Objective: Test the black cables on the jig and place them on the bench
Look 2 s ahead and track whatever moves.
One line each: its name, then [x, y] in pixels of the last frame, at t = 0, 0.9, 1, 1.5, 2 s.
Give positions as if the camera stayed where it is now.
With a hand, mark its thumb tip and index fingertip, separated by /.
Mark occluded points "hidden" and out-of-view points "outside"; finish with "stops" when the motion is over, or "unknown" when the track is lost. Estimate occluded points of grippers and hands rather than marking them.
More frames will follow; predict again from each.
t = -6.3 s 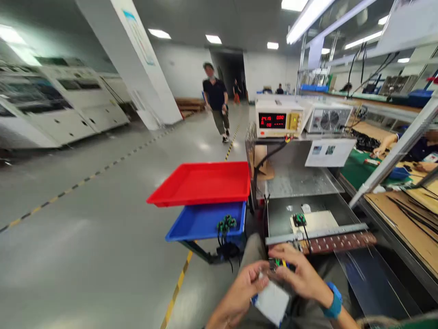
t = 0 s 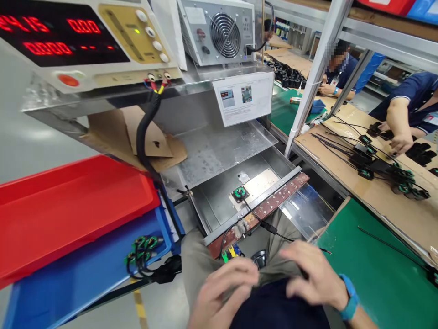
black cable with green circuit boards: [268, 227] [266, 223] [261, 221] [269, 223] [272, 222]
left hand: [256, 270]/[266, 274] [269, 240]/[275, 244] [251, 250]/[258, 253] [224, 263]/[231, 262] [226, 259]/[232, 261]
right hand: [294, 259]/[292, 244] [266, 236]/[263, 235] [251, 242]/[249, 238] [232, 254]/[232, 257] [234, 253]/[237, 258]

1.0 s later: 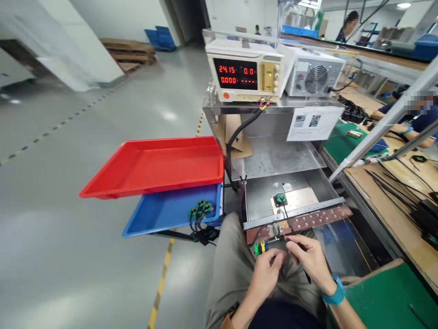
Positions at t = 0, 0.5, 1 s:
black cable with green circuit boards: [291, 233] [298, 240] [301, 241]
left hand: [283, 253]/[284, 261] [255, 253]/[256, 256] [256, 251]/[257, 256]
right hand: [287, 244]/[283, 241] [264, 248]/[262, 251] [265, 249]/[264, 255]

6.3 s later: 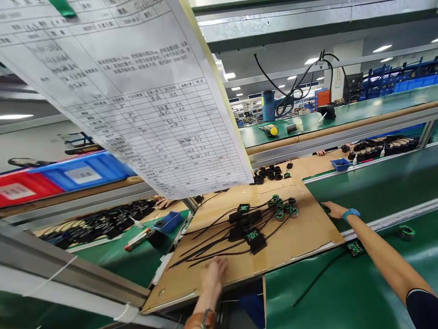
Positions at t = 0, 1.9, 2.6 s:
cardboard sheet with black cables: [246, 238] [208, 269] [208, 269]
right hand: [330, 211]/[322, 202] outside unknown

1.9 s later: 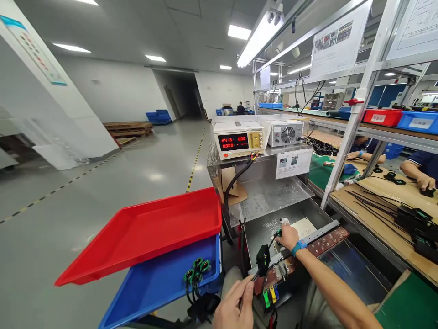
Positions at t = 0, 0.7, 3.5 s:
black cable with green circuit boards: [264, 259] [304, 287] [303, 284]
left hand: [253, 281]/[256, 275] outside unknown
right hand: [277, 239]/[283, 229] [281, 269]/[276, 272] [275, 301]/[277, 310]

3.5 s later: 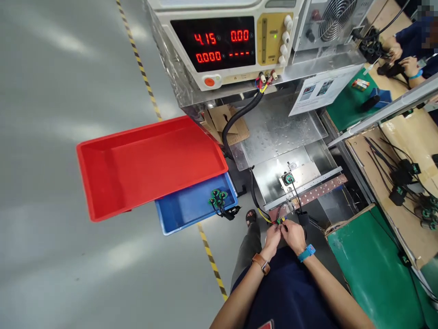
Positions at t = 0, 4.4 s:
black cable with green circuit boards: [303, 218] [420, 257]
right hand: [283, 226]/[284, 228] [388, 204]/[391, 204]

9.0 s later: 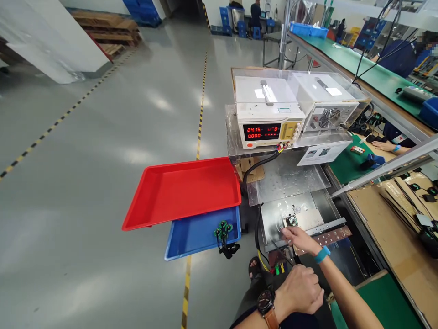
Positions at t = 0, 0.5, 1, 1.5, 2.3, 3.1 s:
black cable with green circuit boards: [296, 251] [297, 253] [300, 262] [301, 268] [303, 268] [297, 266]
left hand: [323, 294]/[312, 293] [283, 254]/[284, 262] [279, 270]/[281, 277] unknown
right hand: [285, 232]/[284, 237] [288, 263]/[288, 274] [284, 273]/[285, 279] [283, 277]/[283, 281] [284, 274]/[283, 276] [278, 274]/[278, 273]

